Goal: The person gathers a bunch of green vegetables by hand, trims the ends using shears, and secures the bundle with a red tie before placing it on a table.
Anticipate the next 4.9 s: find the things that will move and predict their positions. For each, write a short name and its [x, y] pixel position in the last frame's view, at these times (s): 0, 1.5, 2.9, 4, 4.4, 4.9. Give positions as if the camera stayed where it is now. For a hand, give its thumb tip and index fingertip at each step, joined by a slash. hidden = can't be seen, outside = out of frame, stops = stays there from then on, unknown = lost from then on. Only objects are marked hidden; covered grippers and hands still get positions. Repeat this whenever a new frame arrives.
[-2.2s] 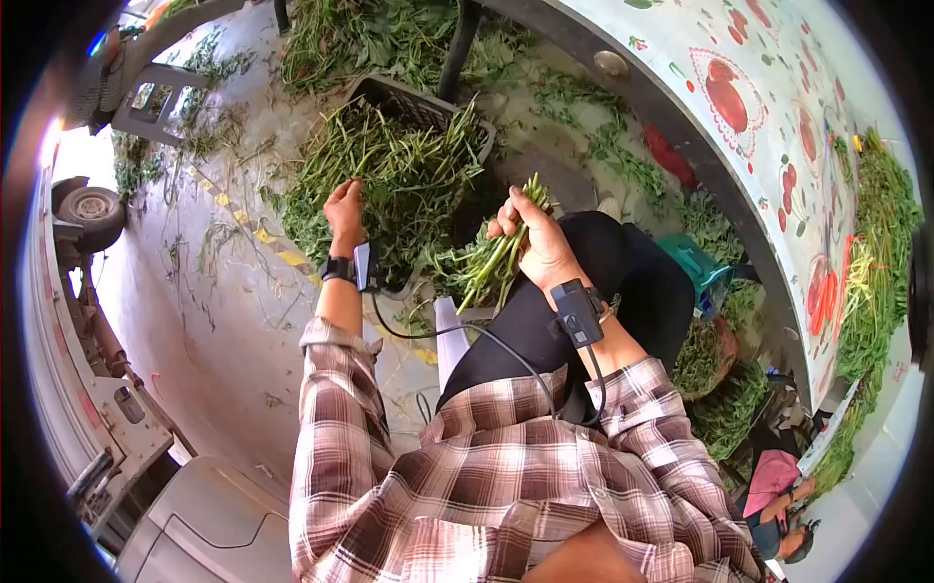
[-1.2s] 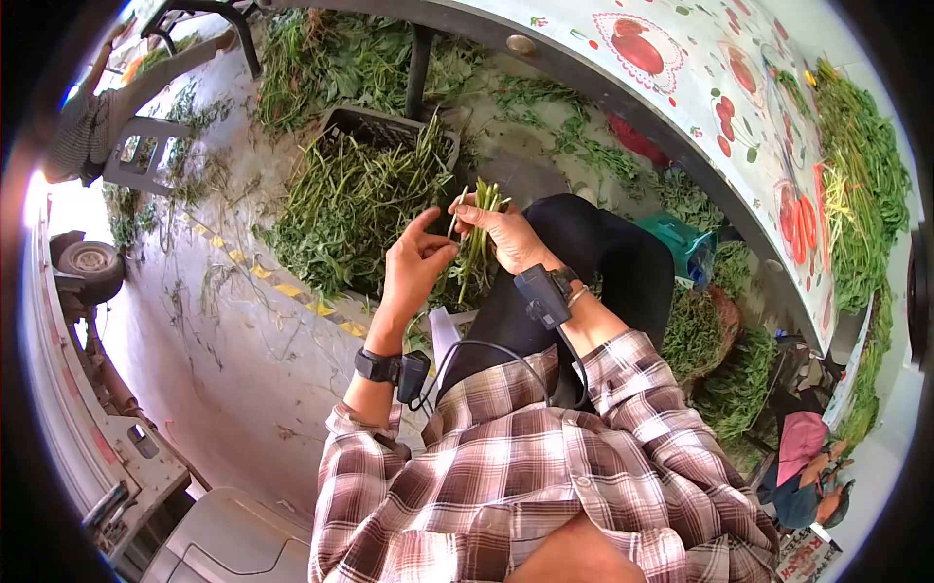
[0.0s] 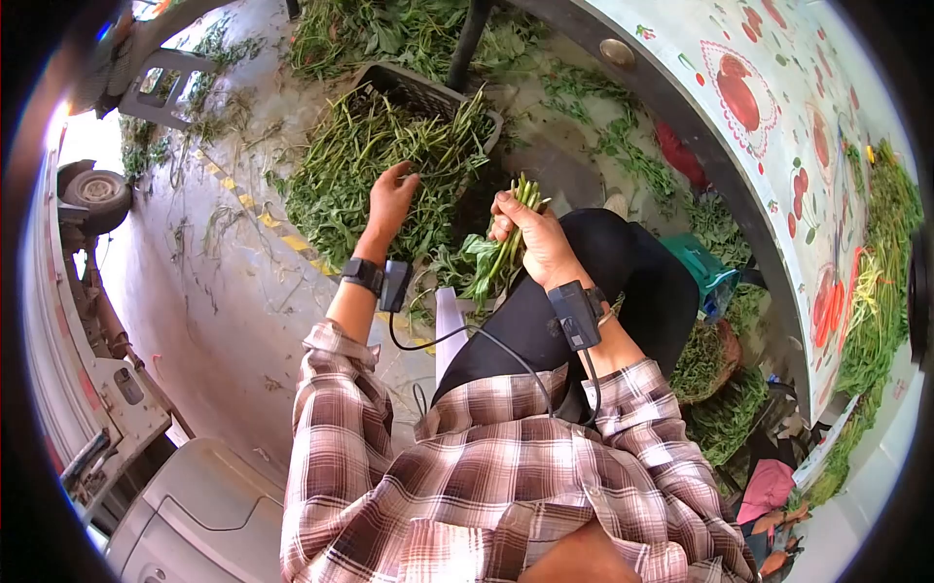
bunch of green vegetable stems: [509, 238] [499, 223] [496, 222] [491, 230] [497, 234] [499, 239]
loose handful of leafy green stalks: hidden [361, 181] [362, 172] [285, 185] [245, 217] [285, 214]
left hand: [416, 175]/[410, 164] [365, 158]/[345, 131] [374, 165]/[361, 152] [276, 168]/[278, 162] [237, 196]/[235, 199] [294, 203]/[293, 197]
right hand: [504, 195]/[501, 209] [489, 193]/[485, 201] [479, 193]/[477, 202] [475, 197]/[473, 206] [483, 201]/[481, 207] [487, 198]/[482, 203]

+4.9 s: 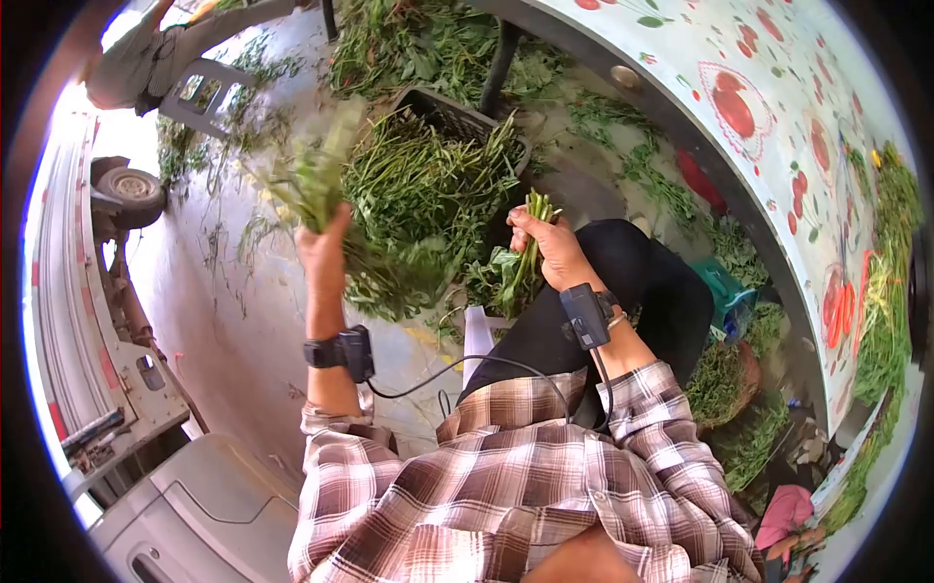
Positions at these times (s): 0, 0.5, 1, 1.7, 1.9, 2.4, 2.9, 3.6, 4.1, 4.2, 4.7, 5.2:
bunch of green vegetable stems: [528, 248] [553, 248] [560, 254] [554, 257] [556, 254] [554, 251] [558, 248] [559, 247] [542, 263] [544, 258] stops
loose handful of leafy green stalks: [333, 216] [479, 223] [490, 239] [487, 237] [471, 233] [483, 249] [448, 253] [441, 262] [469, 258] [473, 265] [478, 269] [484, 268]
left hand: [343, 206]/[340, 201] [500, 240]/[497, 231] [516, 269]/[512, 260] [509, 256]/[507, 242] [483, 247]/[480, 233] [506, 273]/[511, 258] [472, 274]/[468, 257] [466, 289]/[466, 275] [492, 282]/[493, 265] [498, 291]/[500, 269] [495, 297]/[500, 276] [505, 295]/[509, 276]
right hand: [518, 210]/[513, 215] [541, 214]/[532, 216] [554, 215]/[548, 217] [542, 228]/[541, 228] [547, 222]/[545, 218] [555, 214]/[546, 213] [564, 205]/[554, 208] [559, 208]/[554, 210] [527, 234]/[519, 235] [535, 227]/[526, 231] [548, 213]/[528, 210] [549, 215]/[531, 210]

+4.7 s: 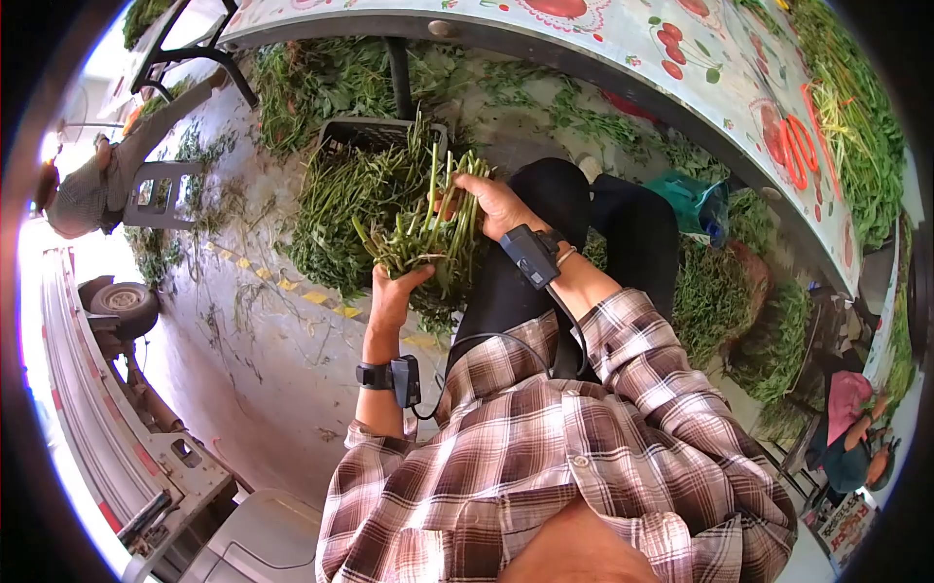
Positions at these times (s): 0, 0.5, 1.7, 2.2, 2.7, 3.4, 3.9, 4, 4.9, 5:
bunch of green vegetable stems: [467, 207] [462, 210] [466, 207] [457, 224] [454, 224] [450, 222] [456, 220] [460, 220] [455, 223] [466, 216]
loose handful of leafy green stalks: [409, 249] [414, 247] [353, 278] [375, 261] [405, 224] [397, 217] [358, 232] [365, 231] [411, 246] [401, 252]
left hand: [430, 268]/[430, 248] [439, 263]/[439, 246] [320, 260]/[327, 260] [370, 251]/[385, 250] [424, 231]/[428, 224] [415, 221]/[414, 213] [359, 226]/[356, 224] [379, 232]/[378, 229] [427, 250]/[425, 243] [417, 258]/[417, 253]
right hand: [453, 176]/[436, 181] [448, 176]/[435, 180] [464, 161]/[467, 171] [431, 206]/[426, 202] [429, 223]/[427, 218] [428, 222]/[430, 221] [427, 212]/[423, 208] [427, 209]/[422, 201] [428, 218]/[433, 221] [438, 205]/[444, 209]

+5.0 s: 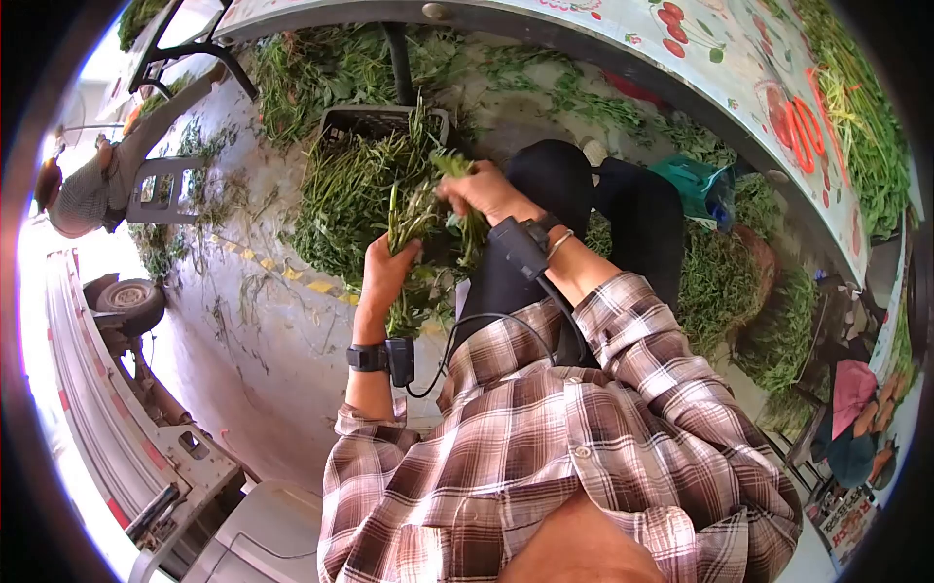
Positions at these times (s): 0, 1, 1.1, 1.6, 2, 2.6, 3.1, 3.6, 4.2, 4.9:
bunch of green vegetable stems: [466, 200] [473, 191] [474, 187] [455, 201] [463, 202] [467, 197] [452, 213] [466, 194] stops
loose handful of leafy green stalks: [401, 238] [403, 219] [392, 228] [403, 233] [408, 227] [373, 229] [397, 193] [405, 188] [412, 203] [419, 207]
left hand: [417, 243]/[417, 238] [411, 227]/[398, 229] [399, 235]/[386, 239] [402, 241]/[395, 231] [416, 235]/[402, 226] [387, 223]/[392, 225] [412, 169]/[411, 173] [422, 176]/[429, 177] [425, 198]/[438, 192] [436, 207]/[439, 204]
right hand: [438, 188]/[443, 193] [449, 171]/[455, 176] [453, 166]/[458, 173] [427, 198]/[434, 203] [434, 192]/[433, 190] [440, 173]/[438, 164] [429, 218]/[421, 206] [435, 184]/[429, 175] [441, 171]/[437, 170] [437, 174]/[442, 179]

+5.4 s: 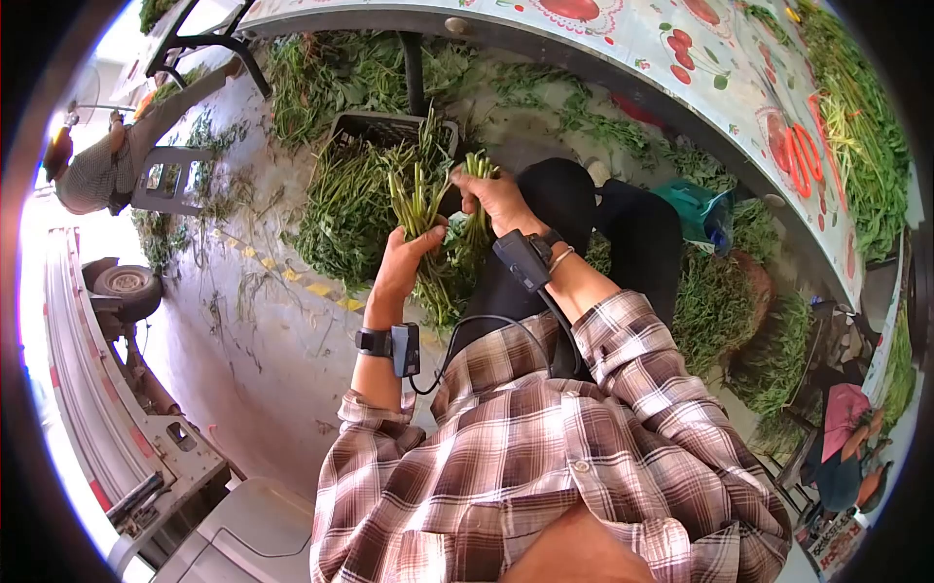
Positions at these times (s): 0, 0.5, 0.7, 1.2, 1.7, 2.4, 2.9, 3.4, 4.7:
bunch of green vegetable stems: [477, 204] [464, 217] [462, 218] [474, 209] [482, 201] [471, 212] [476, 207] [473, 204] [481, 197]
left hand: [442, 231]/[445, 222] [430, 220]/[426, 213] [454, 219]/[447, 207] [463, 227]/[461, 211] [456, 236]/[455, 225] [438, 240]/[445, 228] [447, 220]/[458, 217] [438, 217]/[454, 215] [445, 220]/[466, 219]
right hand: [453, 179]/[456, 176] [437, 204]/[438, 201] [434, 209]/[436, 206] [448, 192]/[451, 191] [459, 173]/[466, 178] [450, 197]/[442, 192] [452, 193]/[451, 192] [451, 187]/[448, 179] [461, 177]/[465, 177]

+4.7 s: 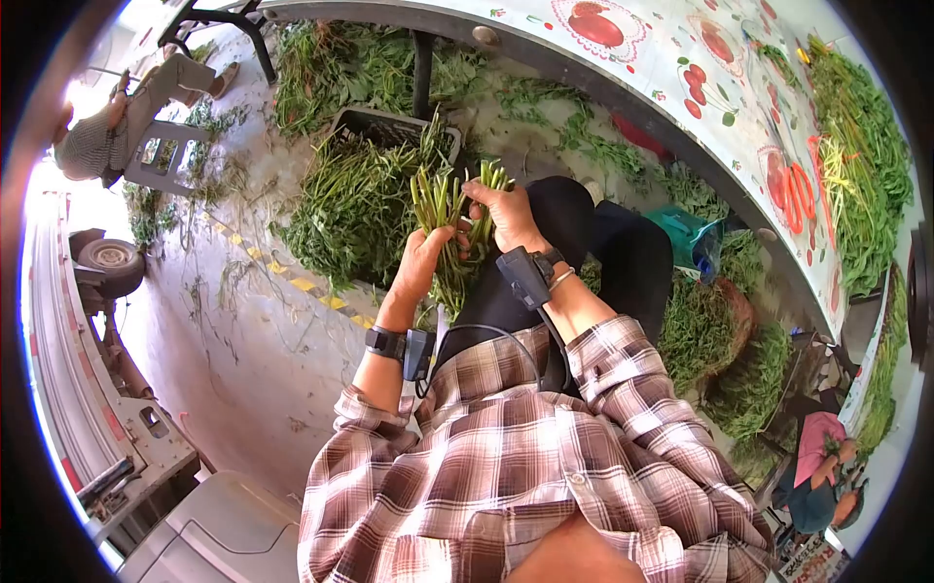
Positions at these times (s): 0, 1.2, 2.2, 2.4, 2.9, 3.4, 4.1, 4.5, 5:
bunch of green vegetable stems: [485, 207] [486, 206] [465, 211] [460, 212] [469, 211] [460, 209] [477, 215] [478, 208] [472, 219]
left hand: [447, 227]/[466, 228] [457, 227]/[466, 224] [473, 217]/[464, 209] [479, 225]/[456, 207] [490, 228]/[465, 236] [484, 225]/[466, 233] [466, 217]/[458, 189] [496, 234]/[484, 218] [491, 242]/[477, 224]
right hand: [467, 186]/[470, 186] [467, 188]/[470, 183] [459, 191]/[445, 187] [449, 203]/[444, 190] [462, 177]/[456, 181] [441, 215]/[443, 191] [465, 184]/[465, 174] [465, 183]/[465, 173] [459, 199]/[456, 186]

